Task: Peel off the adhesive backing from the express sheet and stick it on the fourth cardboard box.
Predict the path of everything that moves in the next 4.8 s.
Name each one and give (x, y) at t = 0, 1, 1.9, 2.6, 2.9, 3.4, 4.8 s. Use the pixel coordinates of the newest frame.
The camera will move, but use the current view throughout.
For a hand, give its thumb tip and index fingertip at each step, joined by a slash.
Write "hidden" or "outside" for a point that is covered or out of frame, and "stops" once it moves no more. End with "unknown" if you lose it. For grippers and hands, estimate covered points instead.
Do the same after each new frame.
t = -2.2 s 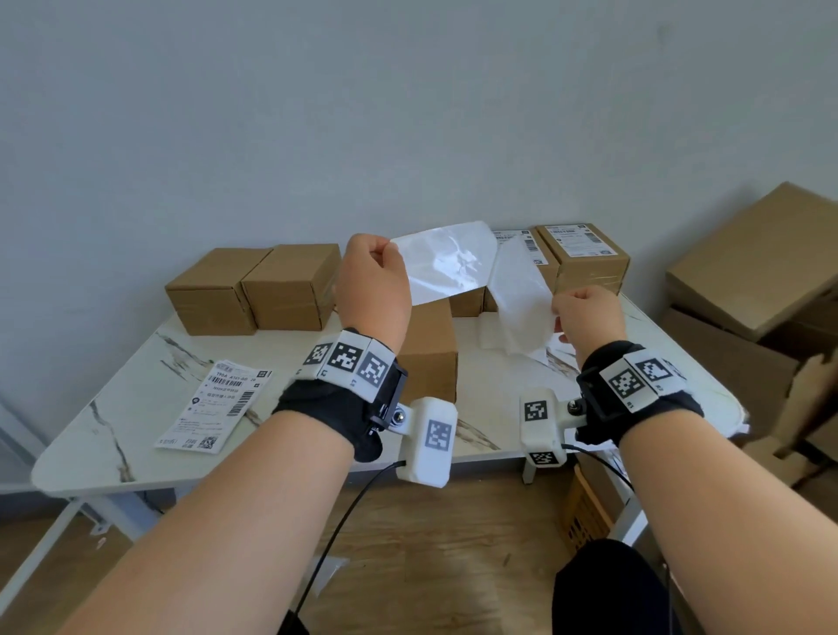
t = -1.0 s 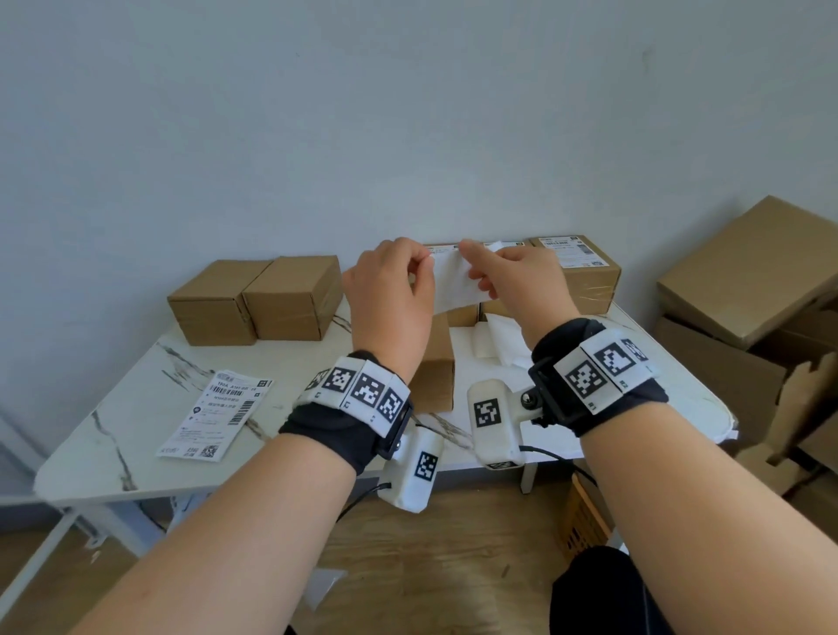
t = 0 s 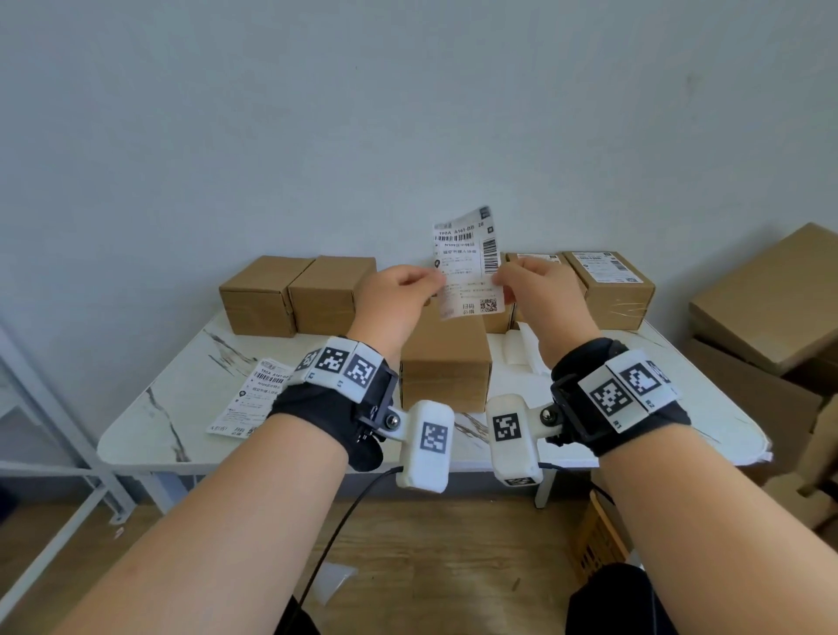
small cardboard box: (446, 356) (446, 356) (446, 356) (446, 356) (446, 356) (446, 356) (416, 339)
printed express label: (467, 263) (442, 315) (441, 318) (443, 325) (446, 329) (449, 329) (413, 311)
left hand: (438, 268)/(440, 270) (420, 315)/(401, 295) (416, 319)/(411, 299) (423, 319)/(435, 315) (426, 328)/(442, 310) (439, 322)/(440, 304) (409, 313)/(376, 320)
right hand: (498, 273)/(496, 281) (465, 320)/(476, 336) (461, 328)/(471, 337) (463, 329)/(450, 324) (464, 315)/(448, 306) (460, 305)/(454, 289) (438, 312)/(441, 331)

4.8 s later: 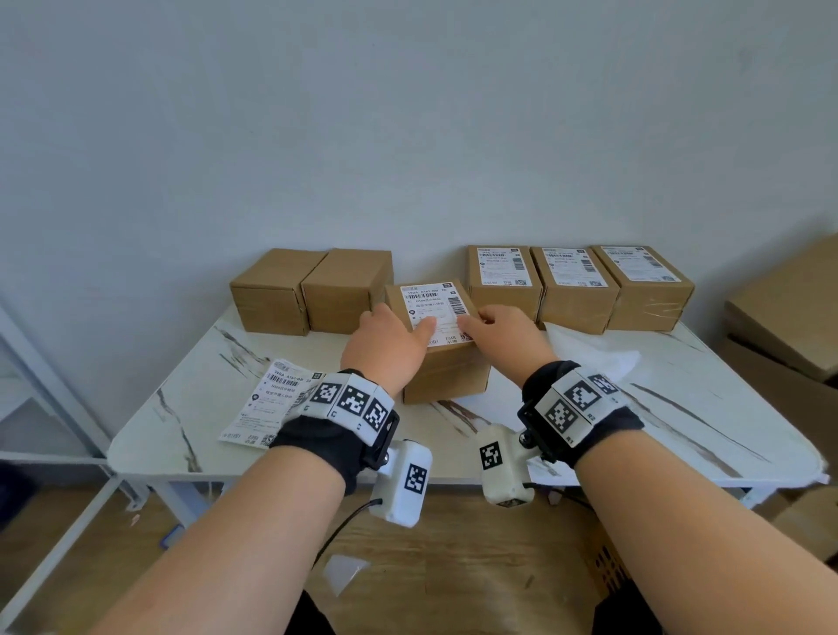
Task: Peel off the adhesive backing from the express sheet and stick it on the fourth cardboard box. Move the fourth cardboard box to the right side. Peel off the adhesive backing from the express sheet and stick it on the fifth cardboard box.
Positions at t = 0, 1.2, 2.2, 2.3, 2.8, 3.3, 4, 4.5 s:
small cardboard box: (440, 344) (441, 282) stops
small cardboard box: (346, 288) (346, 288) (364, 313) (365, 318) (403, 344) (460, 360) (460, 374) (460, 374)
printed express label: (436, 313) (443, 265) stops
printed express label: (268, 402) (268, 402) (268, 402) (268, 402) (268, 402) (268, 402) (306, 380) (294, 367)
left hand: (432, 315)/(396, 321) (428, 287)/(423, 264) (344, 298)/(359, 304) (351, 306)/(351, 293) (380, 324)/(373, 313) (425, 328)/(420, 310) (276, 409)/(275, 407) (270, 381)/(257, 376)
right hand: (463, 315)/(465, 335) (494, 287)/(483, 273) (389, 296)/(390, 294) (384, 296)/(390, 303) (436, 317)/(448, 318) (488, 329)/(503, 313) (351, 363)/(355, 336) (355, 383)/(360, 355)

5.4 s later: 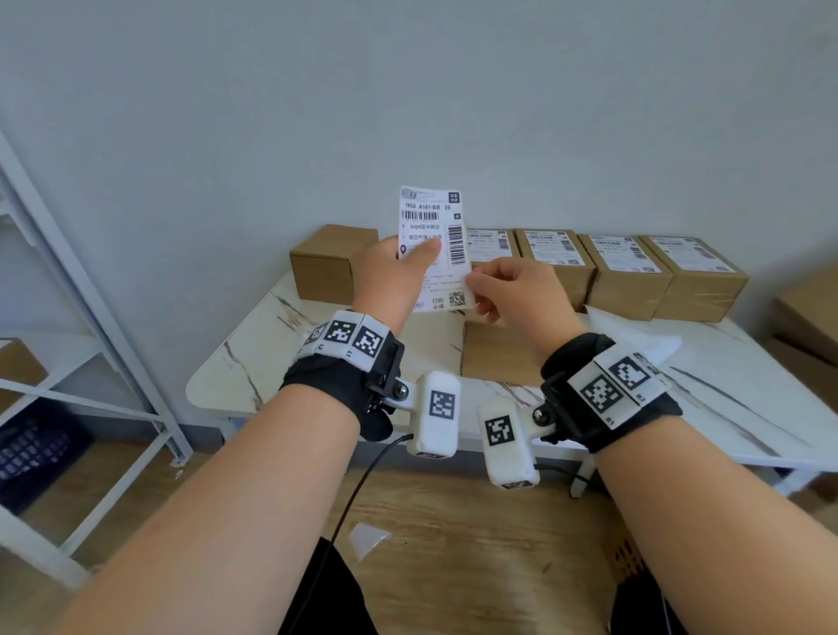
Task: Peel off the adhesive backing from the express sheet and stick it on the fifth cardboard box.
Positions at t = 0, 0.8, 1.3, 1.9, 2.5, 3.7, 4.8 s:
printed express label: (433, 249) (519, 233) (523, 235) (525, 254) (544, 272) (562, 261) (570, 233)
white backing paper: hidden hidden hidden hidden hidden (612, 270) (662, 322)
left hand: (438, 238)/(441, 241) (516, 272)/(506, 250) (519, 274)/(506, 250) (514, 273)/(486, 232) (544, 285)/(544, 292) (521, 246)/(524, 249) (504, 224)/(505, 223)
right hand: (475, 273)/(470, 287) (548, 287)/(541, 294) (549, 291)/(541, 299) (548, 289)/(539, 301) (548, 288)/(544, 303) (607, 292)/(624, 304) (677, 336)/(660, 350)

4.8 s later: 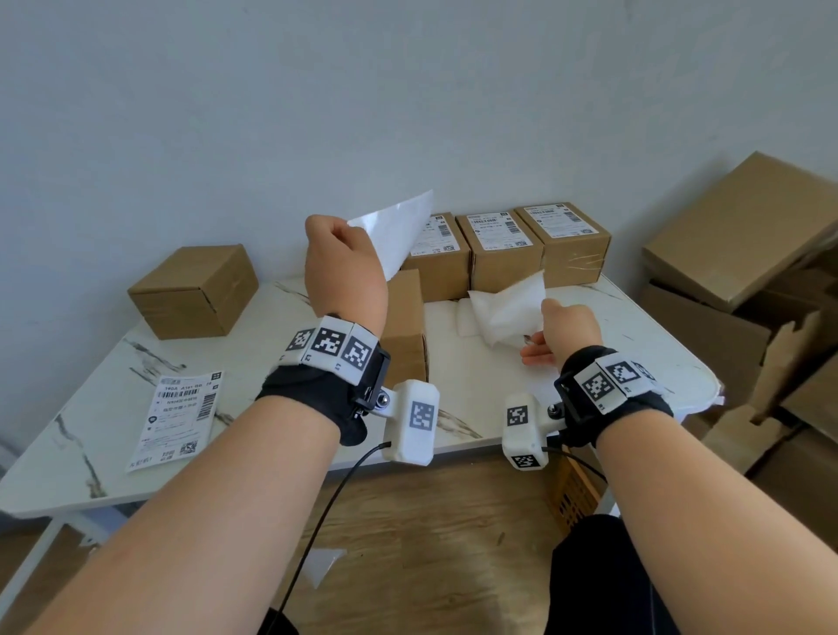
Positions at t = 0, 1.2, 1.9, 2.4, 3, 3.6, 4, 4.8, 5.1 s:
printed express label: (394, 232) (427, 260) (405, 236) (376, 278) (374, 288) (377, 288) (376, 292) (385, 295) (387, 300)
white backing paper: (511, 309) (487, 296) stops
left hand: (340, 227)/(345, 224) (406, 238)/(410, 238) (375, 249)/(375, 258) (351, 281)/(355, 295) (354, 294)/(351, 312) (357, 296)/(355, 314) (358, 296)/(336, 300) (359, 301)/(351, 306) (358, 296)/(372, 289)
right hand: (548, 310)/(536, 326) (451, 220)/(450, 257) (435, 249)/(434, 263) (403, 282)/(411, 299) (398, 292)/(405, 307) (400, 297)/(404, 306) (401, 298)/(407, 305) (417, 296)/(408, 295) (409, 292)/(394, 300)

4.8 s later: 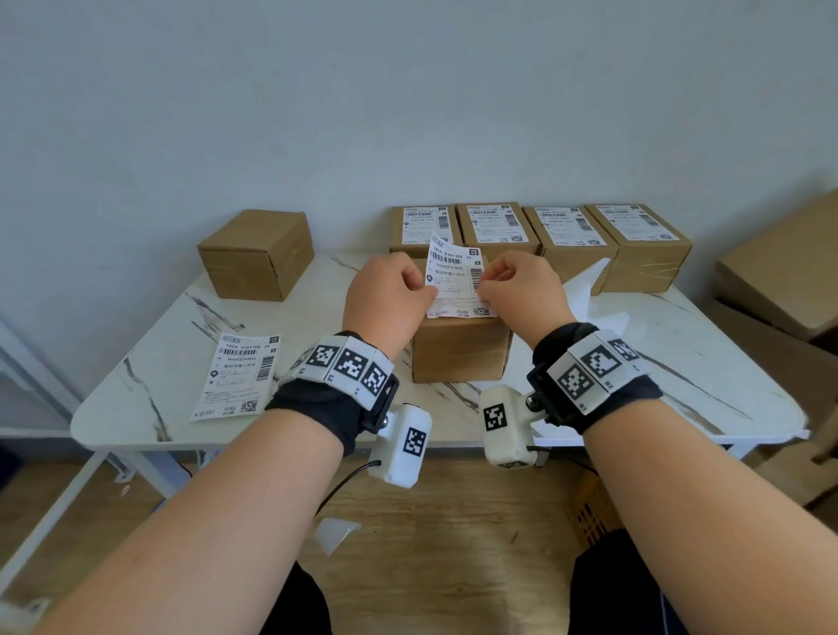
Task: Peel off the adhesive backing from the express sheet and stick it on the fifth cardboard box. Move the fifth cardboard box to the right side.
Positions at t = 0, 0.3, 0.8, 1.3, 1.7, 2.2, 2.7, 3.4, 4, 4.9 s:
small cardboard box: (461, 333) (461, 333) (461, 333) (461, 333) (461, 333) (454, 322) (447, 321) (357, 231) (338, 237) (345, 247)
small cardboard box: (255, 254) (255, 254) (255, 254) (255, 254) (255, 254) (255, 254) (255, 254) (255, 254) (255, 254) (276, 255)
printed express label: (457, 279) (458, 284) (456, 286) (456, 288) (452, 285) (450, 286) (448, 287) (367, 202) (343, 213) (351, 224)
left hand: (431, 282)/(421, 286) (430, 277)/(443, 271) (438, 285)/(443, 259) (439, 285)/(437, 258) (445, 284)/(433, 258) (448, 301)/(430, 266) (436, 297)/(415, 292) (327, 215)/(315, 226) (309, 214)/(321, 229) (212, 223)/(223, 206)
right hand: (489, 284)/(480, 281) (482, 279)/(464, 285) (475, 265)/(456, 257) (470, 261)/(464, 242) (467, 275)/(464, 256) (464, 287)/(470, 265) (451, 301)/(482, 278) (380, 222)/(399, 210) (353, 246)/(374, 241) (313, 219)/(311, 206)

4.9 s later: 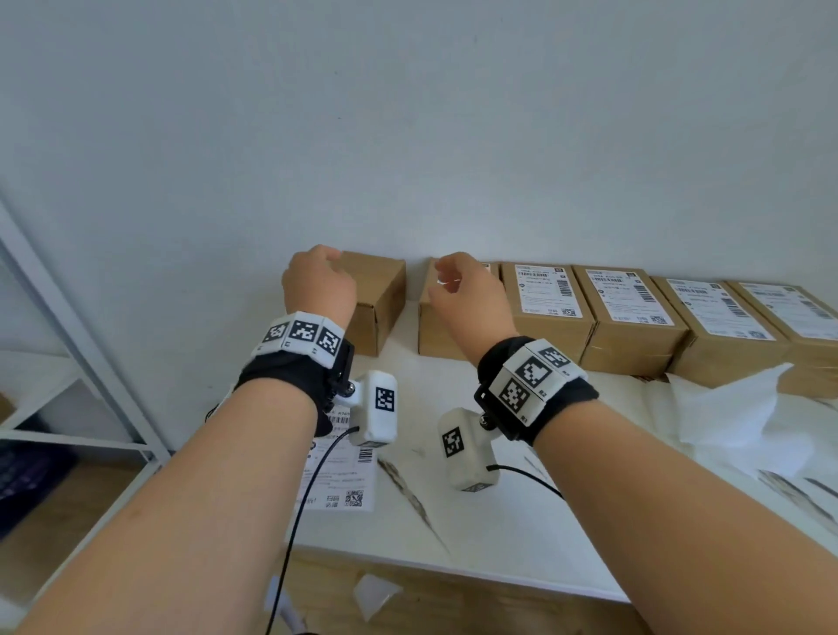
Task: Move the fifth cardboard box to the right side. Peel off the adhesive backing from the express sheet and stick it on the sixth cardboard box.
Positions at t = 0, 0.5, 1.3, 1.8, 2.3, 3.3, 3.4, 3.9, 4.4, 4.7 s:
small cardboard box: (367, 300) (358, 304) (481, 284) (591, 395) (598, 417) (628, 454) stops
printed express label: (339, 465) (339, 465) (339, 465) (339, 465) (339, 465) (356, 443) (358, 444) (435, 408) (583, 411) (621, 407)
left hand: (324, 273)/(334, 254) (317, 287)/(304, 287) (441, 284)/(423, 275) (594, 388)/(562, 408) (543, 379)/(528, 373) (363, 454)/(331, 413) (345, 443)/(327, 406) (391, 359)/(395, 330) (528, 353)/(537, 332) (557, 349)/(568, 327)
right hand: (437, 282)/(433, 265) (375, 321)/(374, 334) (519, 286)/(526, 286) (645, 388)/(629, 394) (653, 379)/(661, 348) (418, 456)/(419, 422) (421, 457)/(421, 425) (491, 392)/(492, 350) (639, 382)/(618, 379) (676, 380)/(665, 381)

